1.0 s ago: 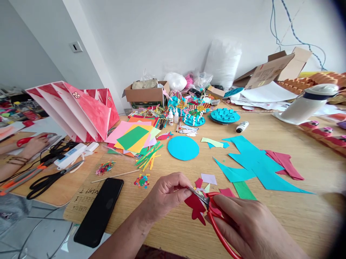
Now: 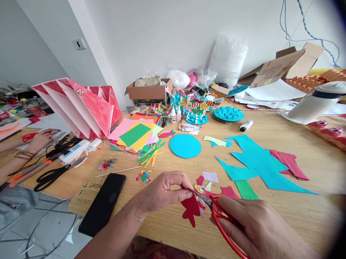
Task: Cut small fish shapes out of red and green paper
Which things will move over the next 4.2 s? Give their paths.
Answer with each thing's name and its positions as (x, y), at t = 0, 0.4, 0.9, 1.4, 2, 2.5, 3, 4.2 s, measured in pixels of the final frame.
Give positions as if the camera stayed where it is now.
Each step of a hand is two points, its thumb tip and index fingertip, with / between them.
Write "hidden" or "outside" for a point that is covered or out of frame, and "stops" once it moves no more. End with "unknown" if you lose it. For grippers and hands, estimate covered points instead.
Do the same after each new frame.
red-handled scissors: (217, 212) (226, 208) (214, 186) (227, 180) (232, 174) (227, 165) (225, 166) (220, 170)
red paper fish: (190, 206) (185, 196) (196, 192) (205, 181) (198, 183) (204, 185) (189, 170) (180, 165)
left hand: (192, 194)/(192, 199) (188, 183)/(185, 187) (196, 178)/(193, 181) (197, 167)/(203, 175) (202, 171)/(196, 177) (201, 170)/(200, 179) (202, 167)/(200, 169) (193, 162)/(194, 169)
right hand: (215, 215)/(222, 225) (211, 202)/(217, 220) (200, 190)/(203, 187) (209, 182)/(214, 180) (213, 175)/(218, 176) (211, 171)/(215, 167) (205, 165)/(210, 164) (203, 167)/(204, 175)

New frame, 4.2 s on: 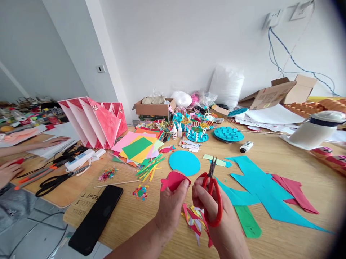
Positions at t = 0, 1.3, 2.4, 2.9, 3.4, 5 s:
red-handled scissors: (210, 189) (208, 183) (206, 181) (206, 183) (203, 182) (252, 208)
red paper fish: (175, 181) (186, 187) (187, 181) (167, 147) stops
left hand: (187, 179)/(188, 187) (203, 193)/(200, 201) (184, 175)/(184, 177) (168, 144)/(167, 142) (170, 146)/(168, 143) unknown
right hand: (195, 184)/(196, 193) (193, 187)/(198, 184) (195, 183)/(198, 183) (202, 182)/(203, 183) (201, 181)/(203, 185) (249, 216)/(252, 214)

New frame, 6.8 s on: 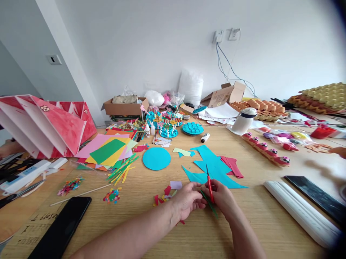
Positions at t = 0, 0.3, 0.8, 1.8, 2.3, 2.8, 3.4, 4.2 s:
red-handled scissors: (210, 186) (210, 186) (194, 168) (172, 171) (166, 173) (153, 196) (149, 201) (154, 204)
small green paper piece: (209, 201) (212, 208) (188, 179) (157, 177) (147, 178) (138, 175) (140, 173) (144, 175)
left hand: (202, 199)/(204, 186) (204, 199)/(206, 188) (180, 176)/(178, 169) (153, 174)/(158, 173) (148, 177)/(150, 181) (137, 176)/(135, 183) (140, 173)/(140, 178) (144, 176)/(145, 181)
right hand: (200, 186)/(204, 187) (200, 188)/(205, 188) (182, 172)/(190, 173) (161, 177)/(166, 175) (151, 177)/(157, 177) (144, 191)/(148, 202) (137, 204)/(147, 213) (146, 201)/(152, 217)

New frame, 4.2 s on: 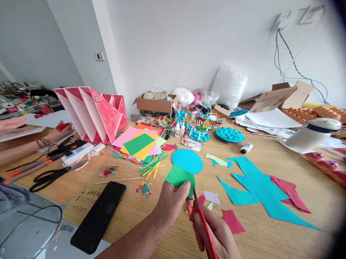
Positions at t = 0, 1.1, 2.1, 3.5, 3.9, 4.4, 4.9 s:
red-handled scissors: (201, 217) (206, 222) (207, 223) (209, 225) (207, 226) (209, 227) (209, 229)
small green paper piece: (181, 178) (185, 182) (186, 182) (189, 185) (189, 187) (191, 188) (190, 189)
left hand: (190, 182)/(190, 189) (194, 186)/(193, 194) (197, 187)/(194, 196) (199, 191)/(197, 200) (197, 190)/(195, 200) (200, 193)/(199, 200) (199, 194)/(199, 200)
right hand: (193, 212)/(197, 230) (201, 220)/(190, 219) (196, 216)/(199, 236) (201, 220)/(203, 241) (200, 221)/(199, 240) (203, 223)/(202, 242) (202, 223)/(203, 244)

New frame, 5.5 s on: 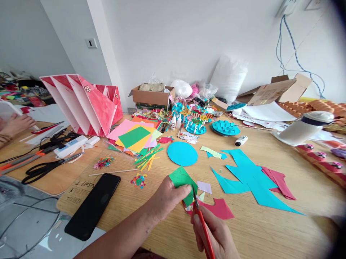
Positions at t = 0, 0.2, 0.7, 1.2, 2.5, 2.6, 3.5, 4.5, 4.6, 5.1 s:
small green paper piece: (184, 182) (184, 182) (184, 184) (184, 186) (183, 187) (183, 187) (187, 189) (183, 188) stops
right hand: (192, 211)/(195, 231) (193, 212)/(195, 232) (192, 216)/(195, 235) (193, 216)/(194, 234) (190, 215)/(190, 233) (191, 215)/(190, 233) (194, 214)/(187, 227) (191, 216)/(190, 233) (192, 217)/(189, 233) (192, 219)/(193, 238)

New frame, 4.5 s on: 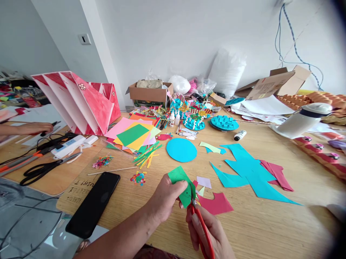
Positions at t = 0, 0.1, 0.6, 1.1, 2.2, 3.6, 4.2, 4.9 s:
red-handled scissors: (198, 217) (198, 217) (199, 218) (199, 220) (204, 222) (202, 221) (200, 220) (202, 222)
small green paper piece: (182, 183) (182, 184) (183, 184) (185, 186) (189, 190) (187, 191) (184, 191) (186, 193)
left hand: (189, 182)/(185, 193) (189, 183)/(185, 193) (191, 184)/(186, 193) (191, 182)/(190, 190) (194, 185)/(191, 191) (195, 187)/(192, 193) (193, 190)/(190, 194) (195, 191)/(195, 196)
right hand: (191, 211)/(190, 228) (191, 211)/(189, 228) (191, 214)/(193, 232) (194, 213)/(189, 227) (193, 211)/(189, 223) (195, 213)/(194, 232) (195, 215)/(197, 237) (196, 217)/(196, 235)

